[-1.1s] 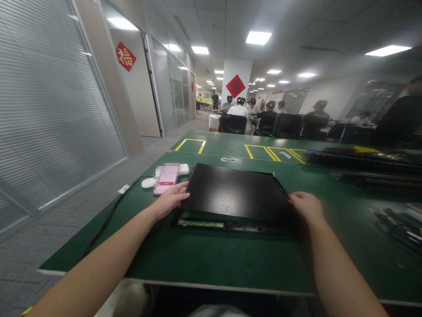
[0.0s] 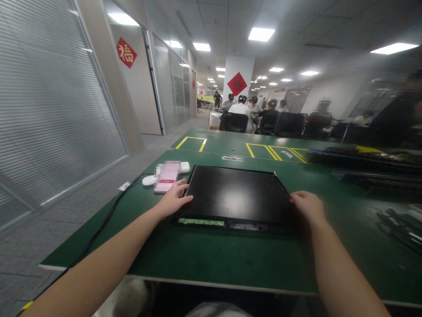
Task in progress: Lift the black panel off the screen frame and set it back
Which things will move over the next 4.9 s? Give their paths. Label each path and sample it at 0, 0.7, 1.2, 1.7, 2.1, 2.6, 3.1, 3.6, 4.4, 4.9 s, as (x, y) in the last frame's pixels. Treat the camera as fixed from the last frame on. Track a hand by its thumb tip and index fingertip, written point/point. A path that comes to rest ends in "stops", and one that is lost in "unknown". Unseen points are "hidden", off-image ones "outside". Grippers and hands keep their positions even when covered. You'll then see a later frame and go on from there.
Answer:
left hand: (193, 197)/(193, 187) (194, 199)/(193, 191) (194, 199)/(193, 191) (194, 199)/(195, 185) (191, 213)/(198, 197) (190, 217)/(198, 200) (190, 216)/(198, 203) (193, 204)/(196, 202) (189, 193)/(194, 186) (191, 192)/(193, 190)
right hand: (293, 197)/(290, 198) (294, 196)/(291, 197) (294, 196)/(291, 197) (294, 196)/(291, 197) (294, 196)/(291, 197) (295, 197)/(291, 197) (294, 196)/(290, 197) (293, 197)/(288, 197) (293, 197)/(288, 196) (285, 199)/(283, 193)

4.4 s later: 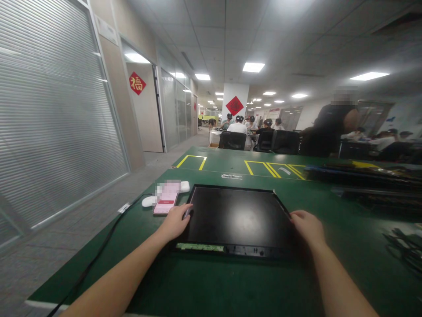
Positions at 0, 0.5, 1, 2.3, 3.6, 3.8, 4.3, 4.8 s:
black rectangular display panel: (236, 215) (237, 215) (237, 215) (235, 210) (237, 198) (239, 196) (268, 195) (289, 199)
left hand: (189, 215)/(194, 207) (190, 213)/(192, 211) (185, 211)/(194, 202) (190, 212)/(198, 198) (193, 202)/(194, 185) (185, 197)/(189, 183) (195, 202)/(196, 198) (202, 228)/(203, 215)
right hand: (294, 216)/(290, 216) (287, 219)/(284, 212) stops

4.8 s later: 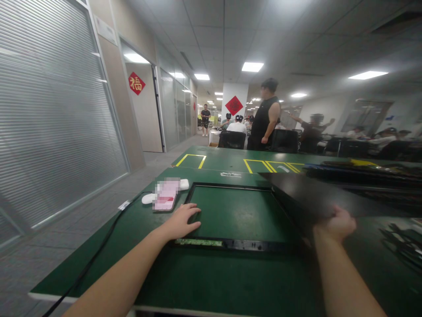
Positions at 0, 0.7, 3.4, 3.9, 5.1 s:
black rectangular display panel: (287, 195) (319, 201) (244, 191) (246, 187) (240, 199)
left hand: (201, 224)/(202, 212) (200, 224)/(202, 213) (187, 196)/(188, 185) (192, 199)/(189, 188) (196, 207)/(190, 198)

